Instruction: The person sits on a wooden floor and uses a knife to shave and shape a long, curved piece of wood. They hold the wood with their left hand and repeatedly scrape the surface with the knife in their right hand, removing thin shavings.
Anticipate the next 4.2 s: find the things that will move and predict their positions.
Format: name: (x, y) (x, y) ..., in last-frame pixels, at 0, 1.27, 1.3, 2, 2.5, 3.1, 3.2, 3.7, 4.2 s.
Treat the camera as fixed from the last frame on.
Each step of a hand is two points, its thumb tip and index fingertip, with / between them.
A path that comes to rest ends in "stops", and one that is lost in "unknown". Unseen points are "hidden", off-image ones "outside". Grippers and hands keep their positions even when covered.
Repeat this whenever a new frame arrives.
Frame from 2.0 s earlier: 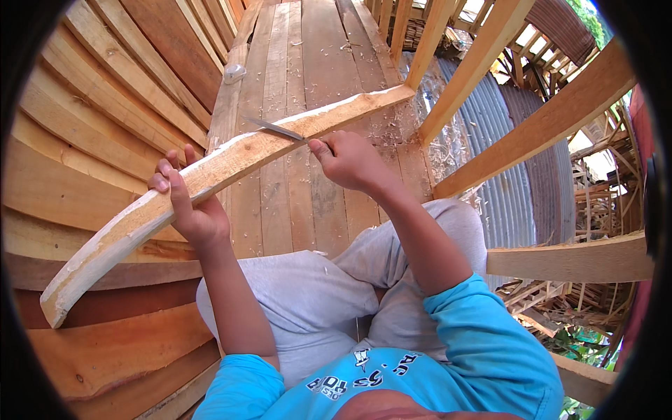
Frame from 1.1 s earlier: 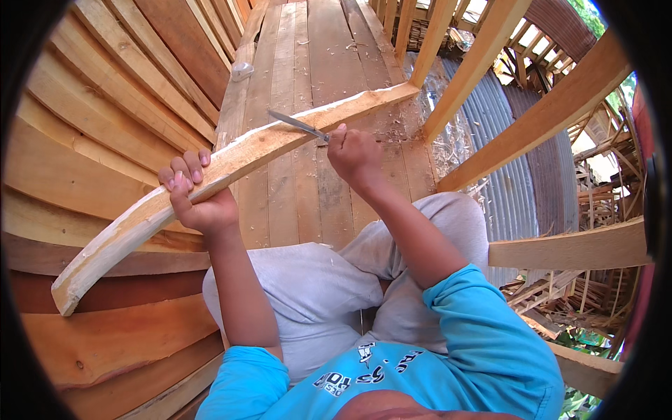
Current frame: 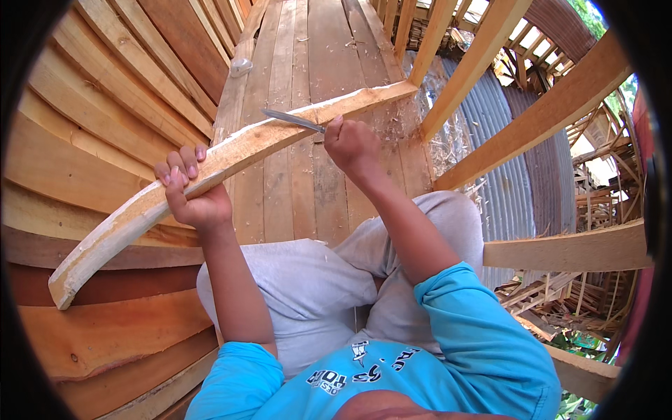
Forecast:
long curved piece of wood: (237, 151) (239, 155) (237, 156) (216, 166) (229, 160) (251, 145) stops
knife with dark handle: (309, 125) (318, 121) (318, 121) (353, 93) (364, 97) (327, 105) (326, 109) (409, 80) (365, 93)
left hand: (179, 173)/(172, 184) (181, 176)/(173, 187) (181, 176)/(173, 188) (193, 167)/(179, 179) (187, 170)/(175, 181) (174, 176)/(171, 189) stops
right hand: (335, 120)/(337, 142) (346, 118)/(348, 141) (345, 118)/(348, 140) (382, 91)/(388, 106) (372, 111)/(367, 121) (331, 114)/(343, 143) (332, 114)/(346, 141) (393, 93)/(408, 115) (377, 109)/(380, 107)

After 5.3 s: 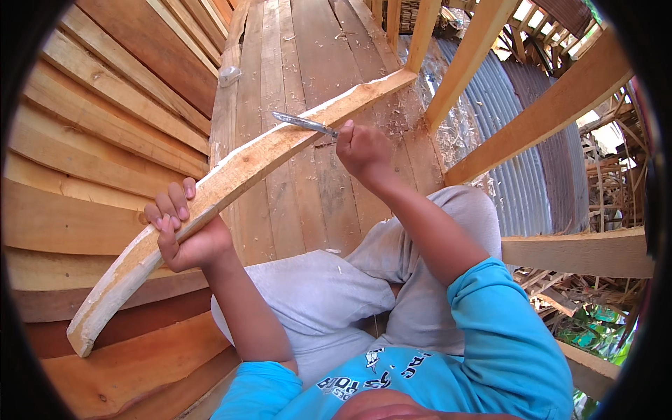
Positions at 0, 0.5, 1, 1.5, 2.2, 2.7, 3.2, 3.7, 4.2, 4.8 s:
long curved piece of wood: (238, 170) (239, 172) (238, 172) (237, 175) (224, 182) (222, 184) (225, 184) (231, 177) (228, 177) (245, 168)
knife with dark handle: (320, 128) (319, 127) (350, 106) (287, 153) (324, 123) (330, 115) (329, 116) (356, 97) stops
right hand: (343, 126)/(346, 148) (338, 132)/(345, 155) (371, 109)/(370, 131) (328, 134)/(337, 159) (348, 119)/(354, 142) (352, 118)/(359, 141) (361, 110)/(367, 131) (377, 102)/(378, 122) (372, 102)/(378, 124) (373, 111)/(377, 112)

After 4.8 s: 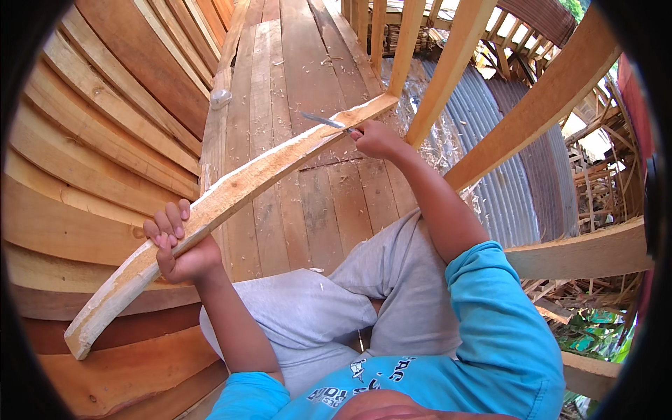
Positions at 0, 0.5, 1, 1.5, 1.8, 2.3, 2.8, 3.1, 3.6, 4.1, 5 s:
knife with dark handle: (338, 126) (362, 119) (380, 123) (369, 94) (357, 114) (395, 84) (341, 128) (337, 130) (304, 147) (312, 143) (312, 146)
right hand: (354, 136)/(358, 136) (370, 126)/(379, 137) (375, 114)/(373, 130) (361, 105)/(365, 111) (358, 134)/(367, 139) (385, 95)/(389, 97) (351, 137)/(354, 162) (349, 136)/(353, 153) (328, 145)/(335, 171) (339, 138)/(344, 152) (341, 141)/(349, 154)

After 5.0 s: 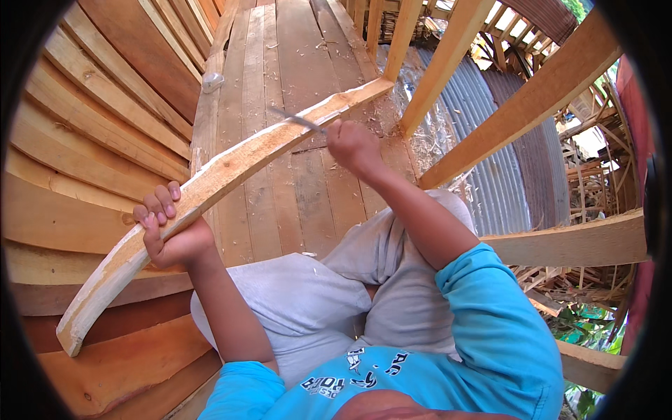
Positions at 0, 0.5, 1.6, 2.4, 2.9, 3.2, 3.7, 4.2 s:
long curved piece of wood: (219, 173) (226, 170) (208, 183) (212, 175) (209, 174) (210, 177) (209, 182) (202, 184)
knife with dark handle: (311, 126) (313, 133) (309, 132) (357, 114) (362, 112) (362, 108) (353, 102) (344, 103)
left hand: (153, 215)/(153, 225) (157, 212)/(156, 222) (160, 216)/(156, 221) (159, 216)/(155, 222) (157, 219)/(155, 224) (158, 220)/(157, 225) (162, 205)/(157, 210) (163, 193)/(161, 201)
right hand: (341, 122)/(347, 135) (336, 122)/(343, 140) (330, 128)/(338, 143) (367, 119)/(374, 128) (366, 126)/(370, 135) (368, 124)/(374, 127) (354, 117)/(359, 121) (349, 114)/(353, 118)

